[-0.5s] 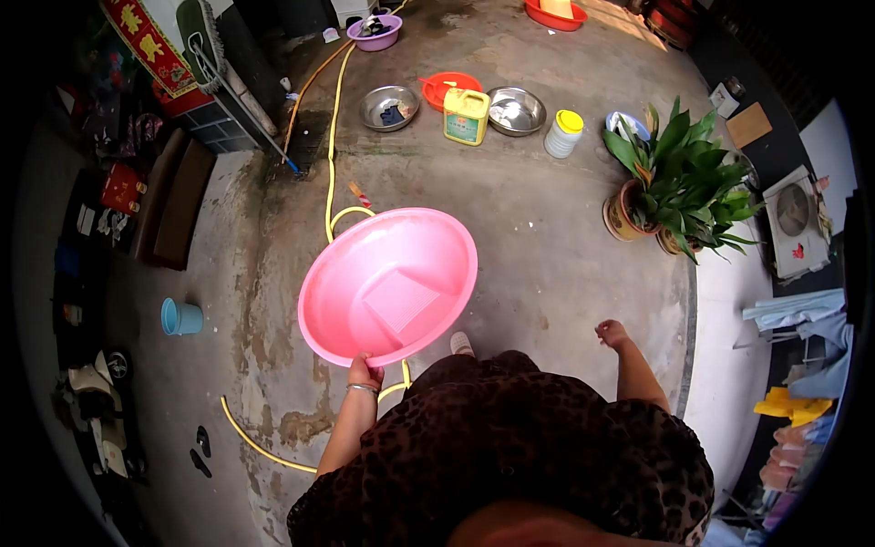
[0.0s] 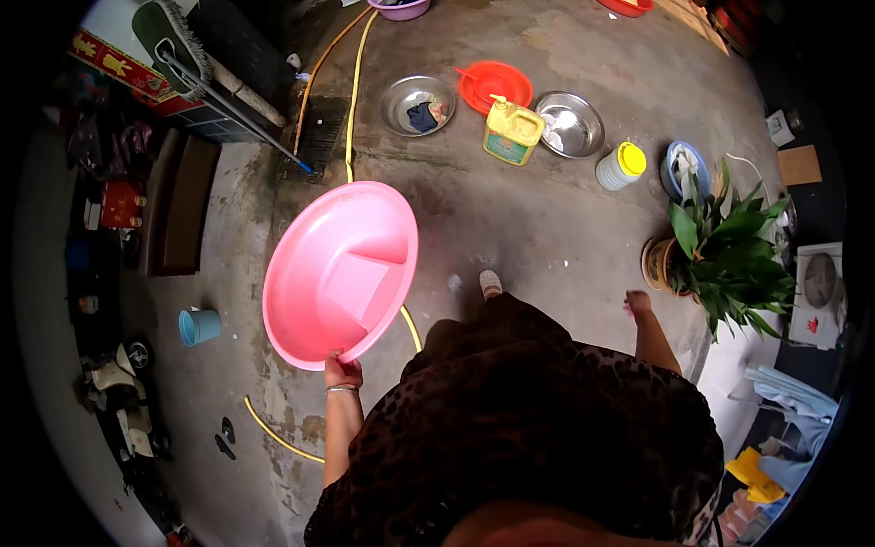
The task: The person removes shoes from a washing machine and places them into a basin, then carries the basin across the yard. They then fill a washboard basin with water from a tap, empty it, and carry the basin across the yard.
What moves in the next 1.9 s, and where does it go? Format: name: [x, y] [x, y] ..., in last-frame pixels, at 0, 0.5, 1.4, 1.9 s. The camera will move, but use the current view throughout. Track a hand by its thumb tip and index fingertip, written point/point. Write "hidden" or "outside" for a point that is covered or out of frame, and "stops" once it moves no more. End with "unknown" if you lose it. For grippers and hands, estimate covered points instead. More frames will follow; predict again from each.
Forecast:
large pink plastic basin: [340, 275] [291, 166] outside outside
left hand: [338, 348]/[337, 348] [289, 223]/[289, 225] [281, 12]/[283, 14] outside
right hand: [625, 295]/[624, 299] [480, 98]/[483, 99] [429, 11]/[431, 16] outside/[433, 0]

